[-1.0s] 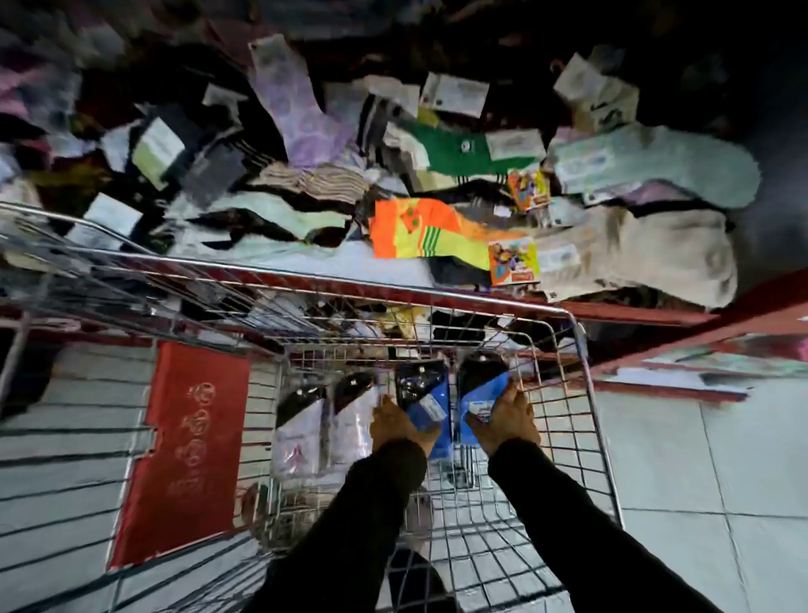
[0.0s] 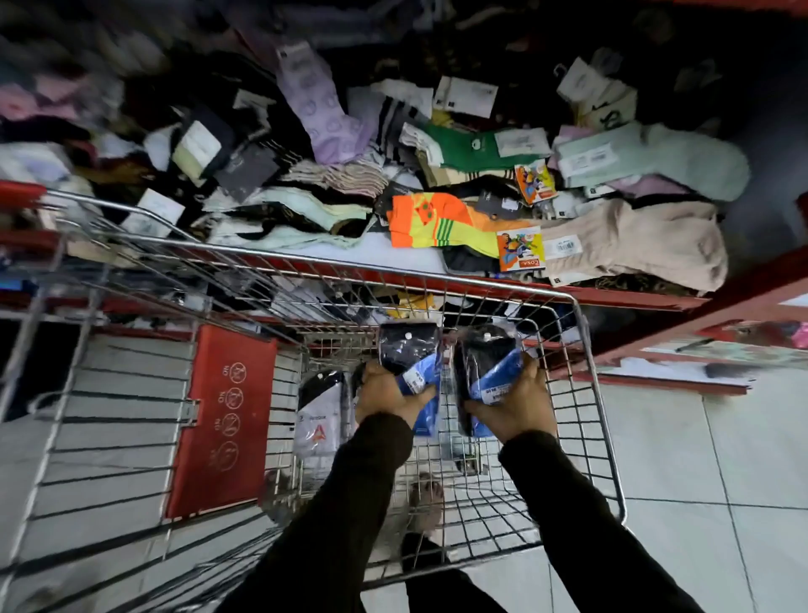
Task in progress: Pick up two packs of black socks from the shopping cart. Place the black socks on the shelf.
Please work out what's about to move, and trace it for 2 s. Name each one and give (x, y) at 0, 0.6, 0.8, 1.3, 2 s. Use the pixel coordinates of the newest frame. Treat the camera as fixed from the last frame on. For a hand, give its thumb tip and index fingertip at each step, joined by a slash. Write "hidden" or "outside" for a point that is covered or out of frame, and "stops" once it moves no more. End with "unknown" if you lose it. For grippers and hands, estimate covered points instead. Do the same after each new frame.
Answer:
black sock pack with blue label: (412, 375) (279, 176) outside outside outside
black sock pack with blue label: (490, 378) (495, 185) outside outside outside
left hand: (435, 386)/(383, 374) (335, 222)/(176, 143) (238, 17)/outside unknown
right hand: (459, 403)/(527, 358) (430, 277)/(561, 162) (397, 131)/outside outside outside

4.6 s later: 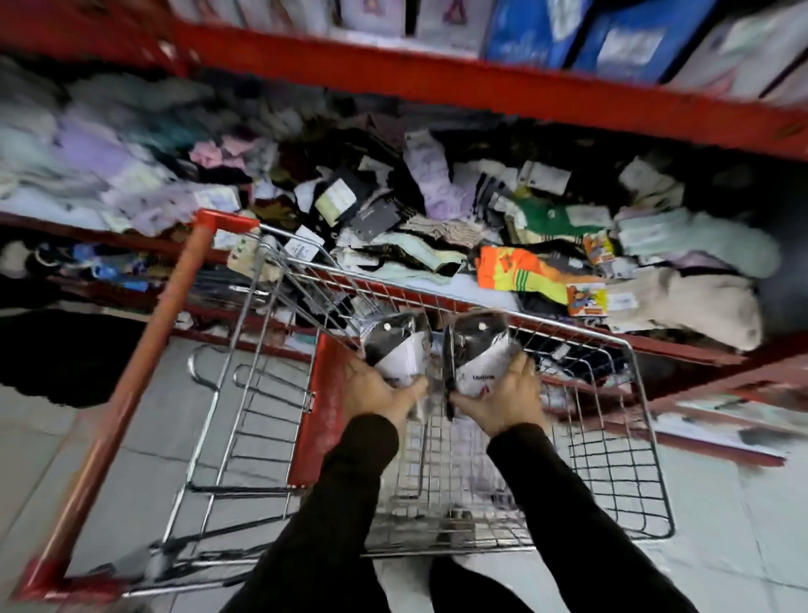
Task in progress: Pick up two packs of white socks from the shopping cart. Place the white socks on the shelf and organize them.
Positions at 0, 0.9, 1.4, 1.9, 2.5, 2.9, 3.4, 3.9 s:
black sock pack with blue label: (535, 28) (535, 28) (535, 28) (535, 28) (535, 28) (535, 28) (535, 28) (558, 10)
sock pack with white Reebok label: (398, 356) outside outside outside outside outside outside outside
sock pack with white Reebok label: (481, 359) outside outside outside outside outside outside outside
left hand: (428, 379)/(378, 370) outside outside (391, 3)/outside outside outside (379, 7)/outside (586, 4)/outside
right hand: (445, 390)/(527, 351) (436, 40)/outside (401, 2)/outside (401, 25)/outside outside outside outside (646, 17)/outside

